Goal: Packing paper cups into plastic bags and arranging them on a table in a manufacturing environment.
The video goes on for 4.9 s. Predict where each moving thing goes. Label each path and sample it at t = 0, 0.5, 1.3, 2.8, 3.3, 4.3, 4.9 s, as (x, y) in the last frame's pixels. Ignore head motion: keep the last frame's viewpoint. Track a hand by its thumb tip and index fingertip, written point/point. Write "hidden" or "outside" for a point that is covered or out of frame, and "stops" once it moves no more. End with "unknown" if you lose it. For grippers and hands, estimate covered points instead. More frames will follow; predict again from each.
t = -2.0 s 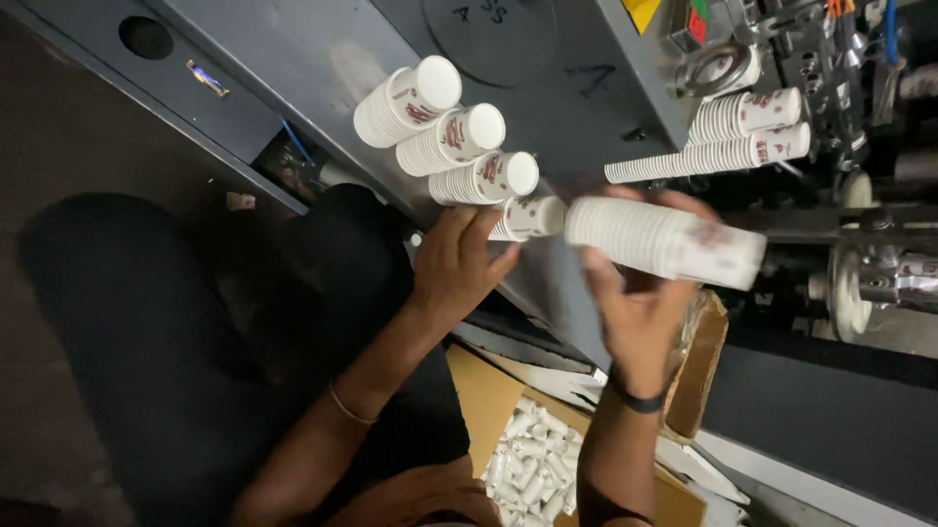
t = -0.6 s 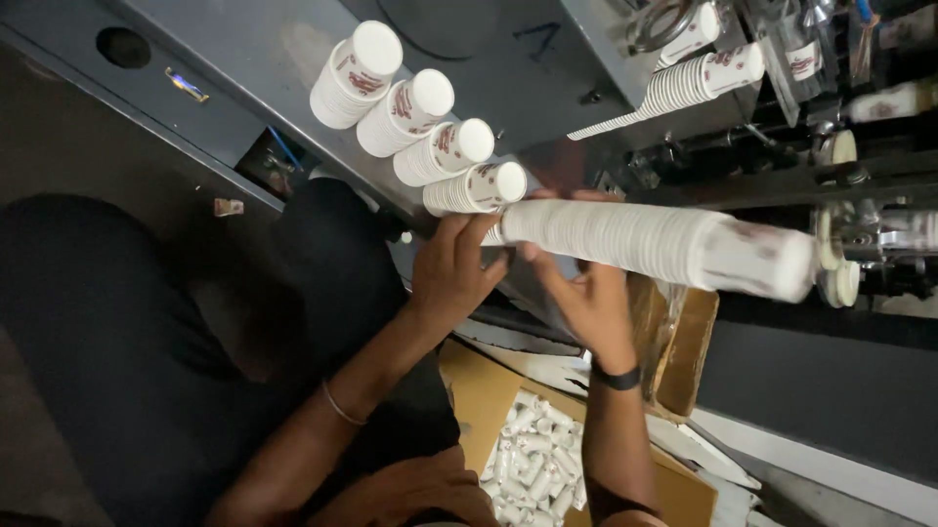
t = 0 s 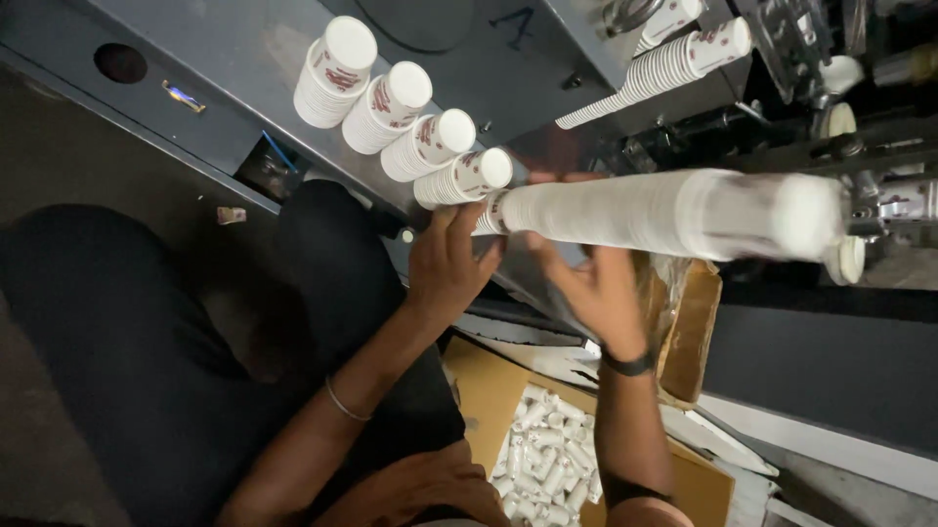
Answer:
stack of paper cups: hidden hidden (543, 268) (559, 233) stops
nested paper cups: (660, 214) (575, 231) hidden (615, 283) (670, 312) (602, 216) (602, 216)
left hand: (500, 242)/(479, 201) (515, 263)/(506, 229) (533, 288)/(525, 255) (551, 300)/(554, 268) (571, 324)/(557, 293) (561, 318)/(561, 300) (631, 385)/(631, 351)
right hand: (531, 236)/(549, 192) (541, 257)/(559, 224) (640, 227)/(646, 190) (593, 305)/(627, 266) (637, 326)/(686, 301) (692, 271)/(708, 263) (738, 374)/(738, 365)

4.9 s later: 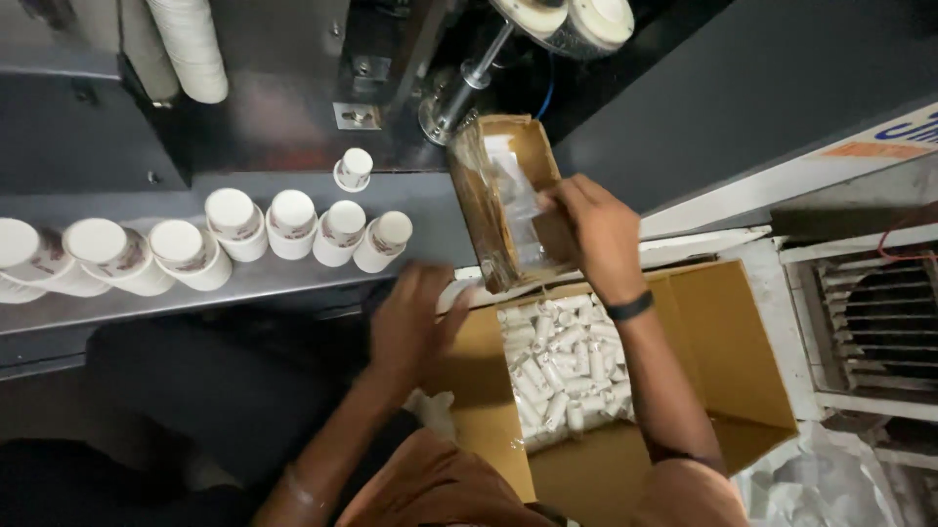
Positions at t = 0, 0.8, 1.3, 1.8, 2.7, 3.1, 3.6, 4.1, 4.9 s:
stack of paper cups: (383, 242) (383, 242) (383, 242) (383, 242) (390, 381) (357, 420) hidden hidden hidden
bunch of clear plastic bags: (519, 205) (460, 298) (425, 319) (367, 399) outside (417, 402) (377, 395) (428, 334) (393, 364)
clear plastic bag: hidden hidden (96, 434) (238, 386) (386, 376) (355, 414) hidden hidden hidden
clear plastic bag: hidden hidden hidden hidden hidden hidden hidden (196, 408) (223, 388)
left hand: (472, 296)/(450, 268) (439, 330)/(446, 310) (120, 499)/(109, 498) (302, 408)/(303, 404) (340, 430)/(331, 384) (330, 402)/(331, 378) (366, 419)/(364, 407) (214, 486)/(196, 491) (292, 410)/(283, 404)
right hand: (551, 206)/(548, 198) (435, 341)/(467, 273) (398, 349)/(393, 319) (348, 411)/(332, 387) (313, 496)/(295, 485) (402, 412)/(378, 369) (392, 418)/(361, 352) (418, 360)/(396, 337) (353, 391)/(347, 393)

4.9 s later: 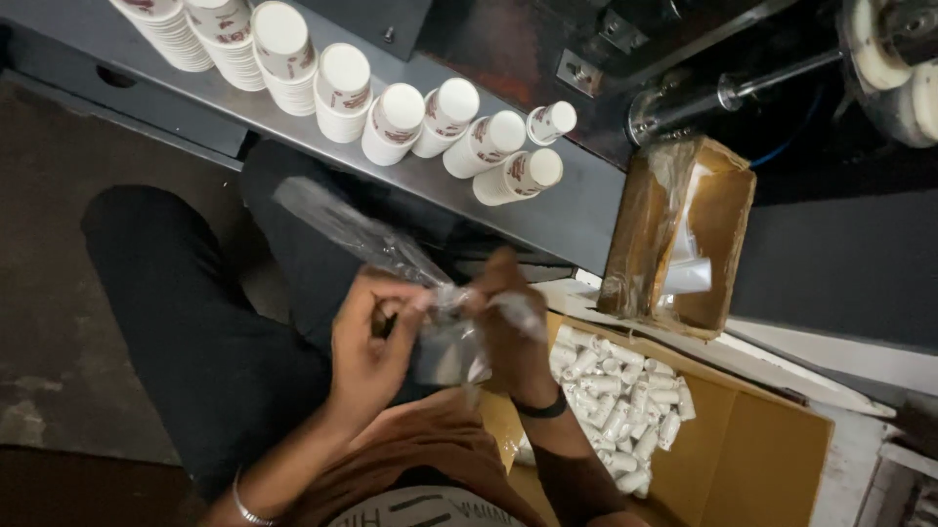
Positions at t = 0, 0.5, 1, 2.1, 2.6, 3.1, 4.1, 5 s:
stack of paper cups: (519, 176) (519, 176) (519, 176) (538, 141) (528, 150) (520, 187) (398, 319) hidden
bunch of clear plastic bags: (516, 315) (489, 317) (608, 175) (594, 176) (563, 184) (605, 216) (484, 304) (489, 328)
clear plastic bag: (374, 249) (452, 268) (556, 92) (502, 109) (526, 109) (524, 189) (398, 325) hidden
left hand: (421, 301)/(417, 292) (446, 297)/(439, 296) (525, 185)/(535, 178) (495, 190)/(524, 155) (493, 188)/(514, 161) (453, 221)/(485, 201) (401, 312)/(411, 299) (303, 333)/(287, 337)
right hand: (468, 316)/(457, 315) (494, 323)/(483, 295) (593, 161)/(608, 126) (586, 161)/(600, 125) (573, 180)/(562, 156) (552, 236)/(543, 197) (439, 345)/(457, 250) (453, 325)/(452, 309)

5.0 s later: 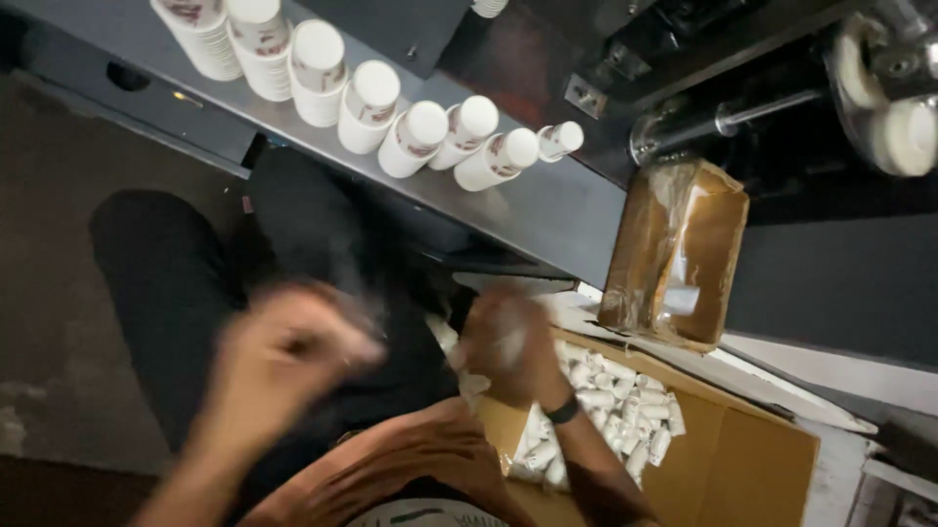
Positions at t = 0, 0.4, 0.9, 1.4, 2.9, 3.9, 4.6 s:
stack of paper cups: (463, 132) (463, 132) (463, 132) (463, 132) (463, 132) (465, 147) (446, 305)
stack of paper cups: (497, 160) (497, 160) (512, 183) (462, 307) hidden hidden hidden
bunch of clear plastic bags: (509, 344) (507, 326) (558, 232) (478, 388) (526, 300) (504, 141) (494, 331)
clear plastic bag: (352, 278) (395, 238) (532, 180) (542, 268) hidden hidden hidden
clear plastic bag: hidden hidden hidden hidden (312, 271) (466, 202) (478, 272)
left hand: (342, 337)/(326, 340) (410, 308)/(415, 303) (493, 243)/(522, 216) (467, 327)/(484, 299) (269, 277)/(269, 278) (458, 225)/(465, 201) (439, 313)/(458, 273)
right hand: (474, 339)/(474, 324) (434, 365)/(424, 348) (555, 219)/(562, 172) (442, 356)/(444, 335) (497, 339)/(500, 304) (514, 127)/(513, 97) (449, 308)/(452, 285)

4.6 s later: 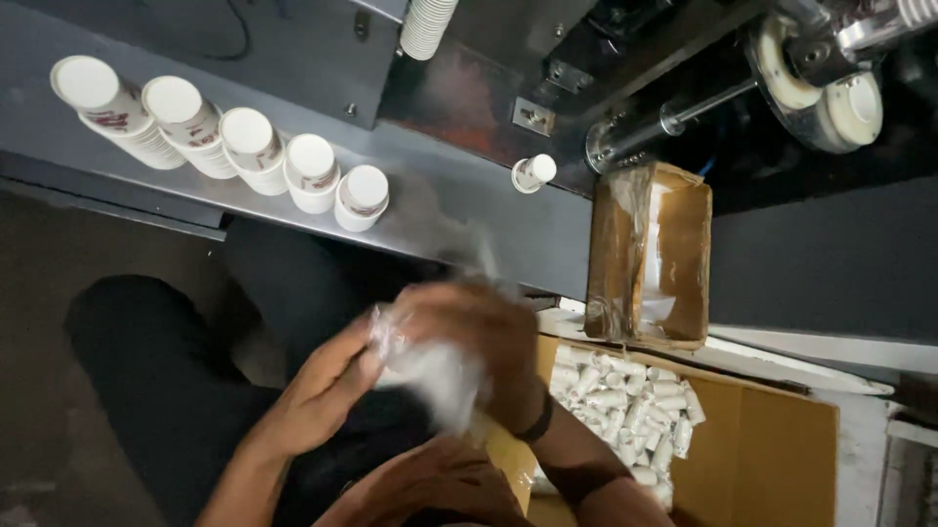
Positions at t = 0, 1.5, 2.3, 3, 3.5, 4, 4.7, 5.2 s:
stack of paper cups: (312, 173) (312, 173) (312, 173) (312, 173) (312, 173) (312, 173) (312, 173) (340, 243)
stack of paper cups: (362, 198) (362, 198) (371, 258) (328, 446) hidden hidden hidden hidden
bunch of clear plastic bags: (443, 381) (446, 416) (399, 295) (384, 433) (410, 377) (452, 332) (369, 420) (376, 268)
clear plastic bag: hidden (331, 345) (369, 242) (326, 449) hidden hidden hidden hidden
clear plastic bag: hidden hidden hidden hidden hidden (215, 414) (320, 383) (330, 244)
left hand: (383, 374)/(401, 325) (340, 401)/(333, 398) (327, 332)/(343, 299) (345, 406)/(353, 384) (385, 395)/(403, 376) (129, 448)/(134, 443) (336, 413)/(337, 405) (303, 314)/(322, 272)
right hand: (393, 366)/(392, 343) (362, 444)/(367, 426) (416, 297)/(394, 263) (369, 428)/(351, 398) (409, 421)/(388, 332) (446, 353)/(432, 338) (372, 410)/(359, 397) (383, 266)/(363, 240)

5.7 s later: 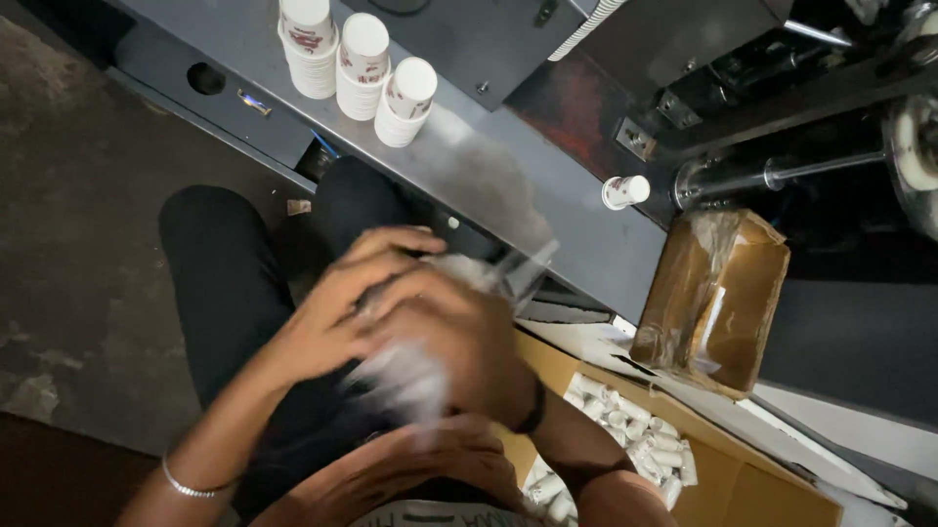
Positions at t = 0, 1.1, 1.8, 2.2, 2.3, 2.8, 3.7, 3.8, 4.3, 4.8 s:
stack of paper cups: (405, 101) (405, 101) (405, 101) (405, 101) (405, 101) (411, 94) (394, 302) (409, 304) hidden hidden
bunch of clear plastic bags: (405, 384) (464, 341) (503, 358) (433, 383) (457, 331) (480, 108) (445, 311) (485, 286) (457, 336) (544, 303)
clear plastic bag: hidden hidden (397, 273) (390, 292) (362, 259) (339, 131) (395, 313) (409, 314) hidden hidden
left hand: (428, 318)/(431, 277) (451, 349)/(449, 353) (413, 340)/(396, 342) (380, 294)/(369, 282) (370, 297)/(363, 290) (403, 159)/(430, 118) (405, 291)/(412, 249) (413, 305)/(421, 284) (430, 348)/(437, 345) (308, 325)/(301, 326)
right hand: (369, 353)/(386, 328) (435, 372)/(457, 293) (434, 321)/(446, 319) (425, 348)/(409, 327) (421, 328)/(416, 314) (494, 92)/(477, 63) (411, 301)/(421, 267) (426, 315)/(453, 249) (434, 380)/(446, 288) (512, 313)/(500, 308)

